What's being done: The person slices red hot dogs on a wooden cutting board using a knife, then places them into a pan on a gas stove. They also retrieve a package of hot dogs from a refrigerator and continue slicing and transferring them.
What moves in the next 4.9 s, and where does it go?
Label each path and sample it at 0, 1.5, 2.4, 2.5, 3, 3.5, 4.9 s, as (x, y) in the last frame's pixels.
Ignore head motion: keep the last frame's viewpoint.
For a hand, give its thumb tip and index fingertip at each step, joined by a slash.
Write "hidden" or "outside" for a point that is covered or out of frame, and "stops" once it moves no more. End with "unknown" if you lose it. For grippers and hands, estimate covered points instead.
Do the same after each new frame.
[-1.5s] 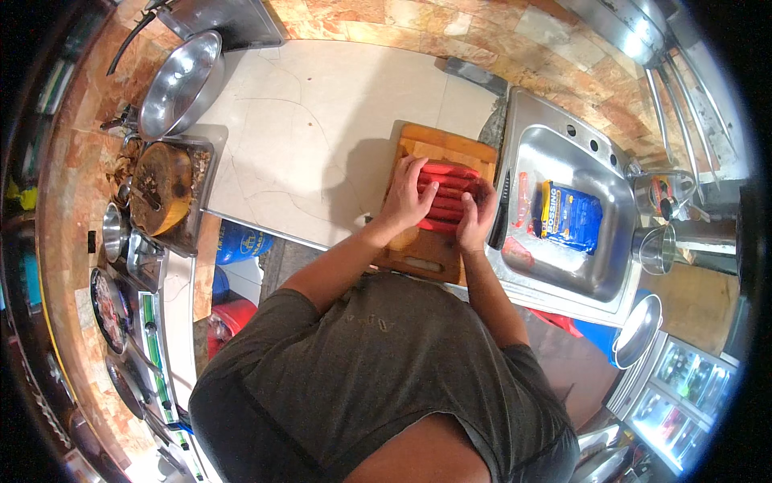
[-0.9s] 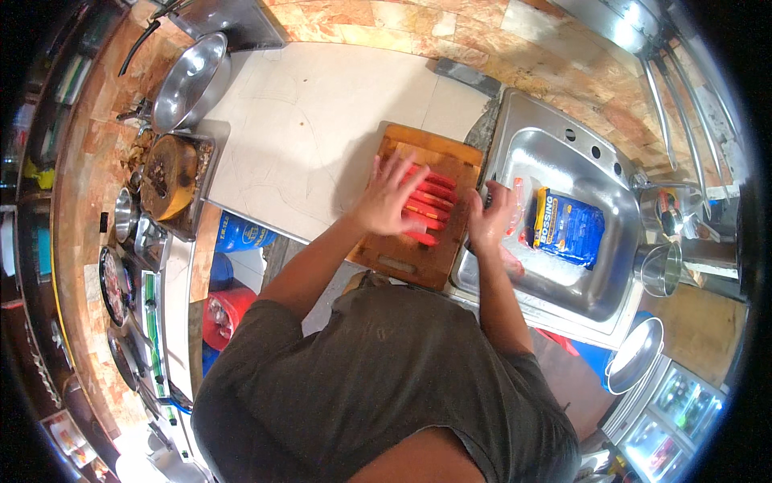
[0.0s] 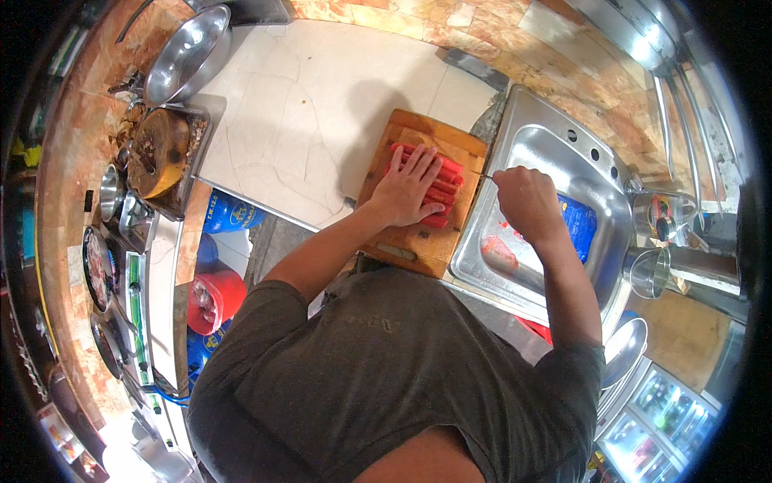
black kitchen knife: (485, 175) (485, 201) (477, 219) (474, 225) (494, 183) (460, 120) (480, 143)
red hot dog: (428, 220) (429, 220) (430, 220) (430, 220) (430, 220) (391, 211) (462, 213)
red hot dog: (437, 197) (437, 197) (437, 197) (437, 197) (439, 197) (414, 185) (414, 185)
red hot dog: (440, 186) (439, 187) (439, 188) (439, 188) (441, 187) (421, 175) (421, 175)
right hand: (508, 186)/(508, 190) (503, 210)/(506, 214) (492, 230)/(495, 233) (489, 234)/(491, 237) (503, 206)/(499, 187) (456, 150)/(461, 136) (458, 220)/(452, 207)

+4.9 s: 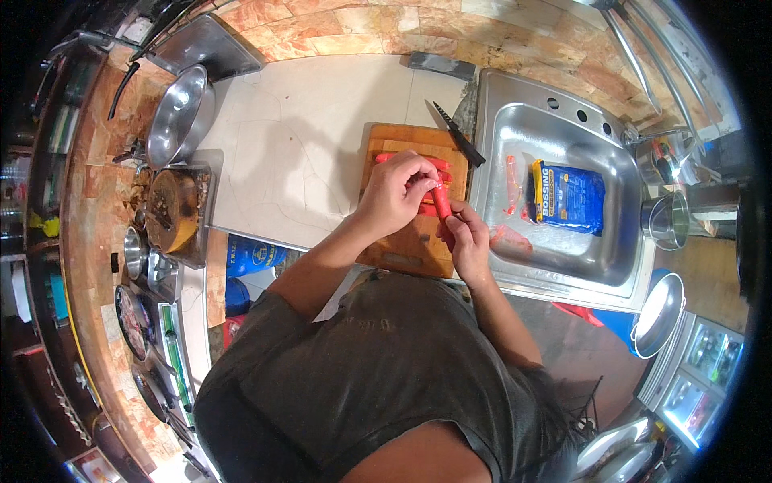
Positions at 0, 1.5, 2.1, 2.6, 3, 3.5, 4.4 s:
red hot dog: (443, 208) (408, 232) (436, 236) stops
red hot dog: (425, 209) (415, 208) (471, 232) (537, 235) (571, 235) (597, 230) (547, 219)
red hot dog: (407, 192) (407, 192) (407, 192) (407, 192) (407, 192) (407, 192) (385, 190)
left hand: (431, 180)/(434, 172) (385, 214)/(389, 199) (475, 220)/(484, 206) (520, 220)/(522, 213) (535, 213)/(539, 201) (538, 228)/(542, 227) (438, 204)/(438, 193)
right hand: (450, 216)/(443, 205) (427, 243)/(427, 229) (480, 236)/(489, 227) (510, 242)/(523, 238) (532, 236)/(539, 228) (540, 233)/(546, 219) (530, 233)/(536, 212)

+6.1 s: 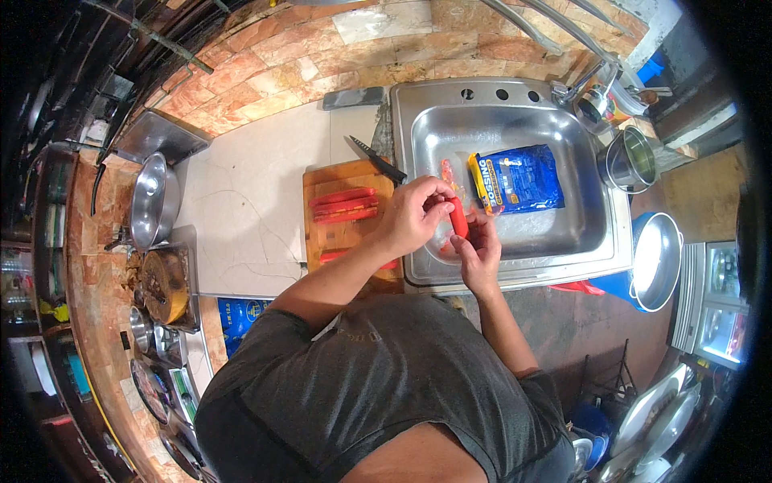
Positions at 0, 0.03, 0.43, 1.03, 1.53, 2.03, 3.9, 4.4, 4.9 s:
red hot dog: (458, 220) (458, 220) (457, 222) (448, 241) (455, 241) (520, 227) (382, 239) (349, 240) (349, 240)
red hot dog: (345, 215) (345, 215) (345, 215) (345, 215) (345, 215) (345, 215) (424, 181) (475, 189) (468, 196)
left hand: (450, 206)/(446, 198) (449, 206)/(445, 198) (448, 211)/(447, 202) (448, 220)/(443, 216) (445, 211)/(447, 207) (448, 270)/(451, 269) (416, 192)/(407, 191) (450, 188)/(454, 172) (457, 184)/(457, 177)
right hand: (454, 237)/(464, 220) (455, 237)/(465, 220) (456, 239)/(465, 220) (457, 237)/(443, 229) (467, 234)/(449, 226) (544, 213)/(531, 205) (414, 207)/(404, 209) (462, 202)/(458, 185) (461, 211)/(468, 198)

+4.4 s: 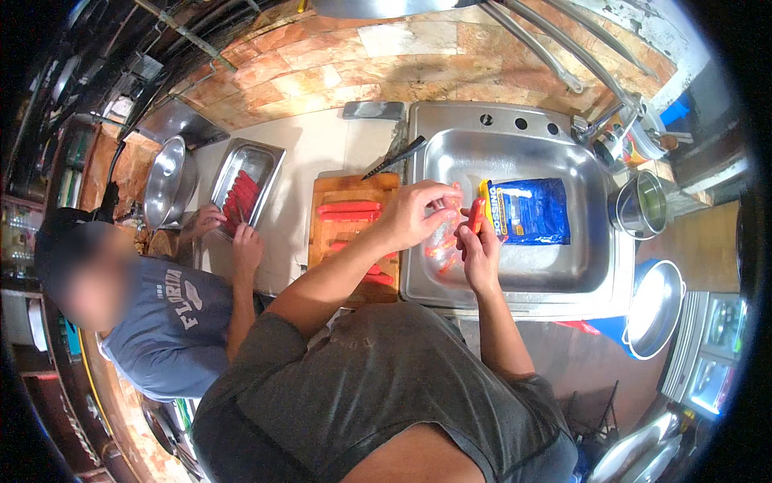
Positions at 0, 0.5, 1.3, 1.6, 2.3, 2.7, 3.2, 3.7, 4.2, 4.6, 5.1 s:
red hot dog: (475, 219) (465, 226) (425, 259) (423, 260) (540, 225) (551, 250) (331, 242) stops
red hot dog: (350, 216) (350, 216) (350, 216) (350, 216) (350, 216) (350, 216) (355, 221) (357, 211) (388, 251) (400, 250) (429, 241)
clear reddish hot dog casing: hidden hidden hidden hidden (488, 246) (458, 242) hidden hidden hidden hidden hidden
left hand: (452, 213)/(458, 198) (458, 211)/(459, 204) (438, 218)/(437, 206) (450, 241)/(450, 233) (468, 287)/(462, 269) (443, 252)/(443, 238) (357, 225)/(364, 213) (368, 220)/(362, 207) (394, 232)/(393, 218) (401, 230)/(399, 221) (419, 257)/(419, 256)
right hand: (463, 228)/(462, 211) (461, 236)/(470, 224) (445, 232)/(446, 228) (458, 228)/(444, 218) (562, 205)/(554, 200) (579, 218)/(576, 208) (377, 238)/(374, 229) (399, 233)/(403, 229) (412, 250)/(416, 240) (421, 262)/(428, 247) (439, 251)/(427, 250)

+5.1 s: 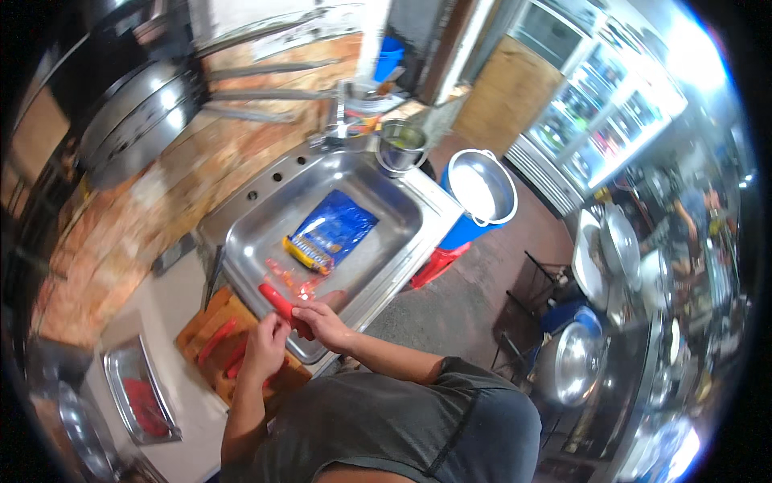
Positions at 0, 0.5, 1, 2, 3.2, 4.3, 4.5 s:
red hot dog: (281, 305) (386, 213) (254, 335) hidden hidden hidden hidden
red hot dog: (216, 341) (216, 341) (224, 339) (313, 286) (318, 280) (416, 234) (364, 259)
left hand: (287, 325)/(287, 324) (306, 297)/(305, 283) (218, 354)/(210, 343) (295, 277)/(292, 273) (301, 280)/(301, 270) (318, 277)/(314, 268) (290, 293)/(284, 275)
right hand: (295, 308)/(287, 315) (377, 228)/(374, 225) (273, 331)/(261, 322) (323, 300)/(309, 280) (320, 290)/(310, 294) (423, 222)/(415, 220) (366, 252)/(361, 240)

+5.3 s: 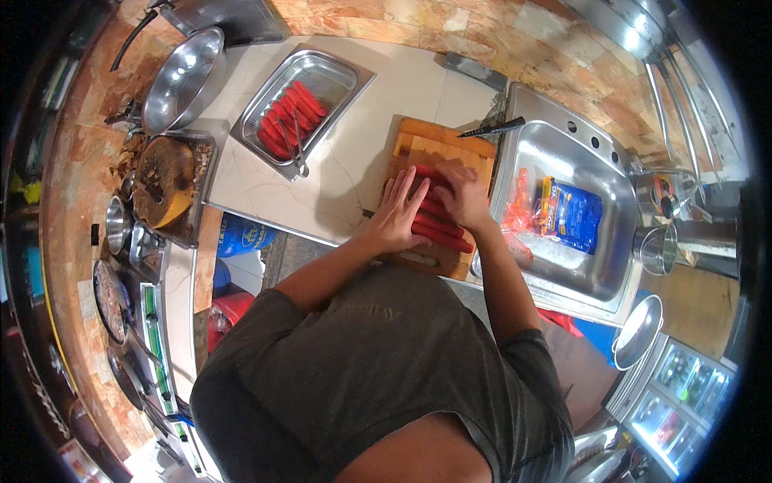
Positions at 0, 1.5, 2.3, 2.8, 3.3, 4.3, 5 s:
black kitchen knife: (492, 127) (492, 127) (491, 196) (482, 198) (468, 228) (443, 239) (445, 301)
red hot dog: (442, 239) (440, 227) (440, 227) (446, 228) (451, 226) (438, 222) (449, 228)
red hot dog: (440, 226) (443, 216) (442, 216) (449, 218) (454, 216) (440, 213) (455, 218)
red hot dog: (438, 213) (447, 205) (446, 205) (453, 207) (458, 205) (443, 202) (459, 208)
red hot dog: (440, 200) (452, 195) (451, 193) (460, 197) (464, 196) (447, 192) (461, 197)
red hot dog: (439, 190) (454, 184) (453, 183) (457, 185) (465, 185) (449, 180) (453, 181)
red hot dog: (432, 175) (453, 172) (452, 170) (452, 171) (459, 171) (447, 168) (449, 169)
left hand: (429, 243)/(428, 179) (429, 237)/(435, 172) (437, 236)/(439, 172) (441, 235)/(462, 181) (450, 231)/(464, 175) (423, 219)/(433, 162) (432, 233)/(456, 205)
right hand: (445, 189)/(446, 166) (495, 150)/(496, 134) (497, 190)/(481, 194) (483, 214)/(490, 194) (474, 247)/(474, 234) (447, 262)/(452, 242) (440, 322)/(450, 309)

